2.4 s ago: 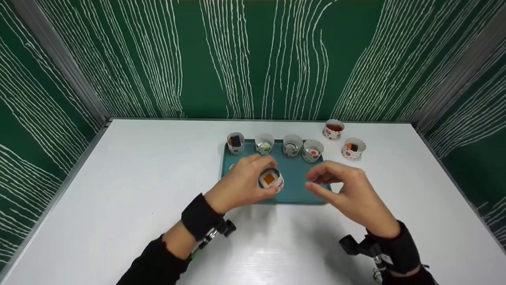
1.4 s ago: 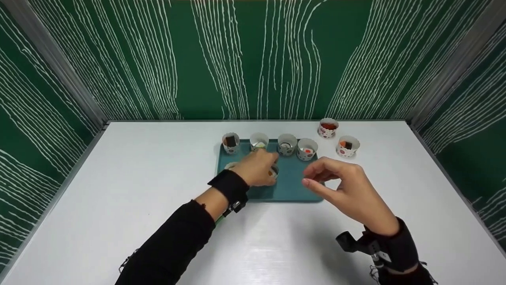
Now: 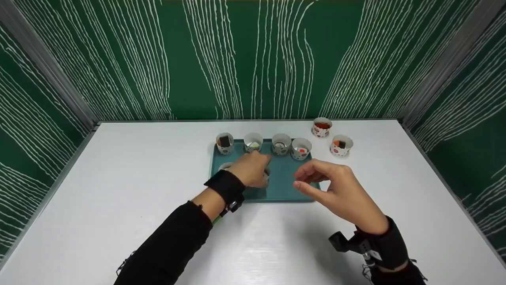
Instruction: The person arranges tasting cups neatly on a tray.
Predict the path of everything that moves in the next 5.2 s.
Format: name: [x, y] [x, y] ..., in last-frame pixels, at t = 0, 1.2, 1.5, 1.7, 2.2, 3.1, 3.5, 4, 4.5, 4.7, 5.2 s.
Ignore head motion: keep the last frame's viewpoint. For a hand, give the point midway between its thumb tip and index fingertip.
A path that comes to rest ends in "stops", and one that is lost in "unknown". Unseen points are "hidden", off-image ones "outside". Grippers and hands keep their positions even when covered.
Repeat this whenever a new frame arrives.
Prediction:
paper cup with red roe sushi: [322, 127] [322, 127] [322, 127] [322, 127] [320, 126] [318, 126] [319, 128] [319, 126] [321, 127] [320, 130] [314, 141]
left hand: [277, 174] [271, 179] [275, 189] [277, 193] [276, 197] [274, 200] [274, 200] [273, 198] [273, 196] [274, 194] [275, 187]
right hand: [304, 182] [312, 166] [322, 145] [324, 132] [326, 120] [324, 122] [325, 125] [325, 123] [323, 125] [323, 128] [315, 137]

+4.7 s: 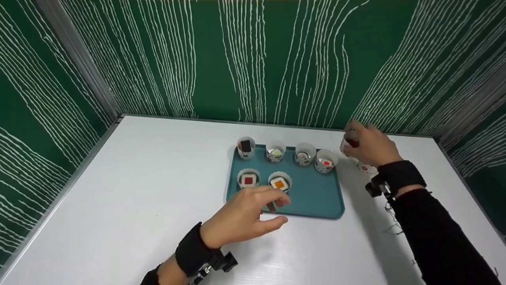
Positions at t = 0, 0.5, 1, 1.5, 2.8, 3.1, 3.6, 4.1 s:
paper cup with red roe sushi: [350, 143] [344, 156] [318, 178] [300, 192] [282, 194] [280, 196] [283, 204] [297, 200]
left hand: [299, 211] [300, 203] [300, 198] [301, 194] [297, 192] [299, 193] [302, 202] [315, 200]
right hand: [353, 141] [346, 151] [320, 173] [303, 188] [304, 196] [304, 199] [315, 201] [358, 188]

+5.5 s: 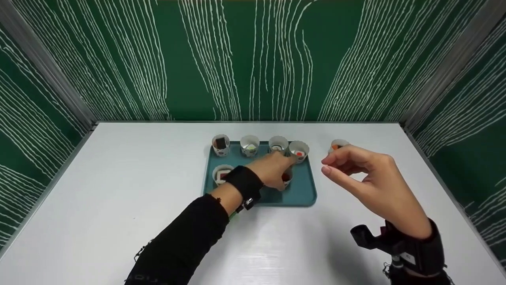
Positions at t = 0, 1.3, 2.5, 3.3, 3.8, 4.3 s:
left hand: [298, 177] [302, 173] [266, 172] [256, 173] stops
right hand: [333, 168] [330, 169] [328, 155] [344, 139] [348, 140] [346, 143]

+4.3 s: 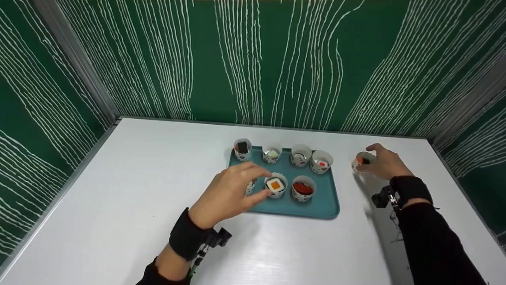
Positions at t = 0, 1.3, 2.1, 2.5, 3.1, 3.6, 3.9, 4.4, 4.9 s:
paper cup with seaweed-banded orange nigiri: [364, 163] [362, 160] [348, 160] [334, 168] [310, 184] [302, 191] [301, 192] [299, 192] [292, 190]
left hand: [281, 184] [281, 182] [283, 183] [286, 182] [293, 184] [297, 187] [300, 191] [298, 189] [295, 190]
right hand: [373, 157] [368, 155] [353, 153] [339, 162] [315, 177] [306, 185] [305, 187] [303, 191] [307, 187]

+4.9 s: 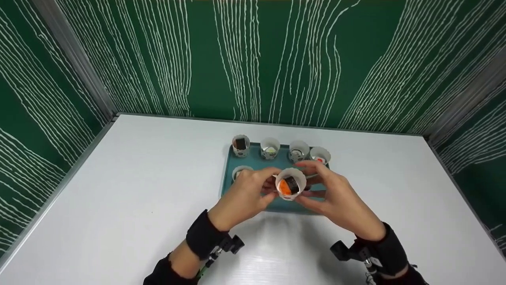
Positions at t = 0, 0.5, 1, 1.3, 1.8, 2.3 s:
paper cup with seaweed-banded orange nigiri: [290, 184] [283, 183] [279, 190] [286, 186] [322, 174] [337, 179]
left hand: [293, 184] [298, 184] [297, 189] [302, 187] [339, 177] [348, 180]
right hand: [305, 181] [307, 188] [310, 189] [340, 176] [370, 171] [372, 171]

